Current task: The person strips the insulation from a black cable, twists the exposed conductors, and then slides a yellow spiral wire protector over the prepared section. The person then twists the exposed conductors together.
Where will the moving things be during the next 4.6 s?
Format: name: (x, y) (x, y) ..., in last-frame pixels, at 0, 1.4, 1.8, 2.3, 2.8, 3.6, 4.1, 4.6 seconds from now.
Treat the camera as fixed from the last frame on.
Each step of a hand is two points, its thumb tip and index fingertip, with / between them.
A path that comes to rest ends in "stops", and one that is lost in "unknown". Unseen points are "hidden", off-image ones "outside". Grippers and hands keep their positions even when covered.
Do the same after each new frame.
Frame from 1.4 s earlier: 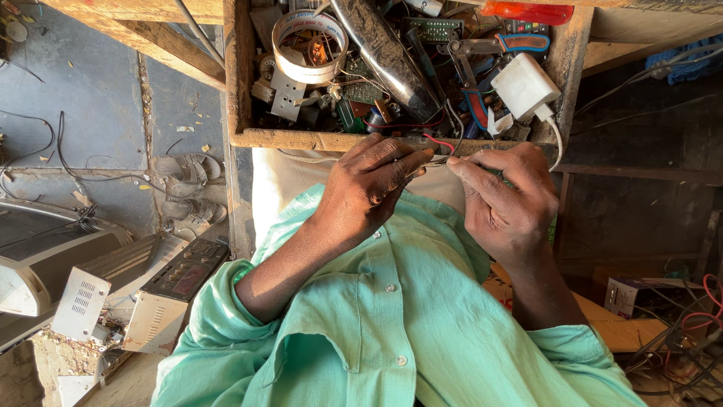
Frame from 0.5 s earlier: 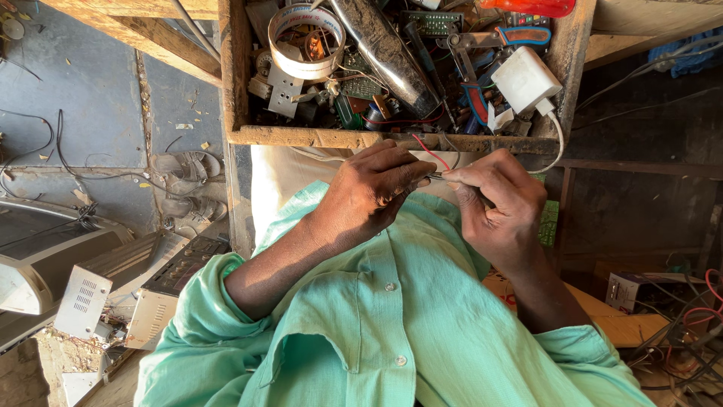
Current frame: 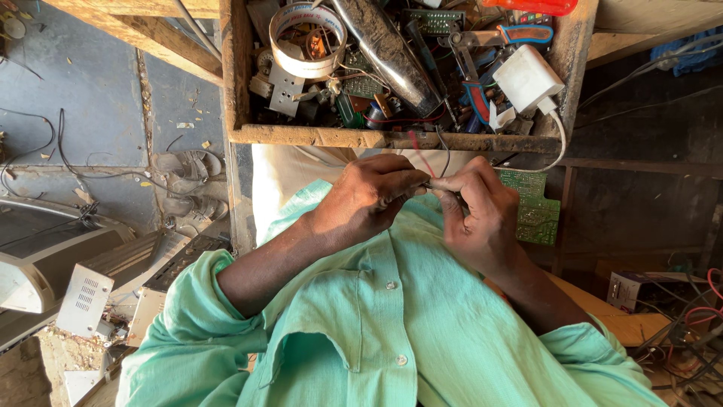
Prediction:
black cable with red and white inner wires: (428, 185) (430, 176) (447, 182) (445, 169) (452, 164) (433, 163) (423, 166) (420, 160)
left hand: (407, 195)/(425, 178) (419, 194)/(426, 165) (443, 272)/(445, 148) (442, 256)/(445, 142) (440, 249)/(439, 168) (418, 184)/(425, 156) (408, 179)/(414, 158) (413, 173)/(421, 159)
right hand: (437, 184)/(438, 180) (440, 186)/(442, 180) (454, 183)/(453, 172) (459, 163)/(451, 142) (475, 152)/(471, 124) (493, 153)/(484, 133) (460, 156)/(466, 145) (436, 169)/(442, 160)

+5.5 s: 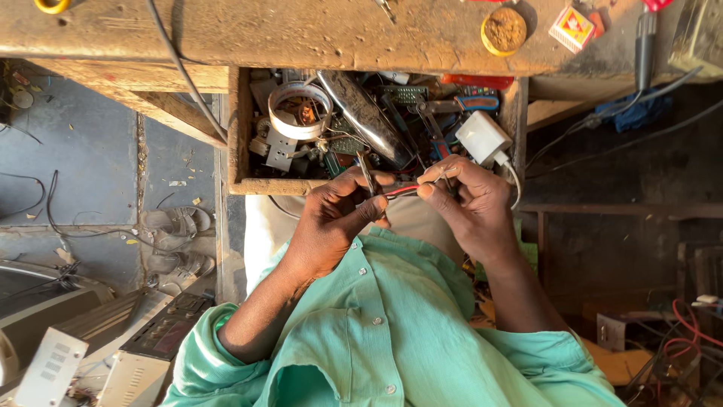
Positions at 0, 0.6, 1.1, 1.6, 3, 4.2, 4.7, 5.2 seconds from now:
black cable with red and white inner wires: (387, 194) (373, 177) (381, 180) (389, 181) (352, 178) (435, 180) (419, 175) (437, 179)
left hand: (383, 203)/(387, 187) (360, 189)/(358, 180) (367, 180)/(387, 176) (380, 199)/(386, 180) (181, 178)/(167, 177) (379, 218)/(370, 160) outside (497, 322)/(530, 302)
right hand: (422, 190)/(423, 180) (395, 182)/(390, 160) (400, 175)/(398, 172) (420, 166)/(420, 165) (468, 171)/(465, 174) (548, 157)/(544, 164) (534, 178)/(545, 169) (545, 165)/(550, 149)

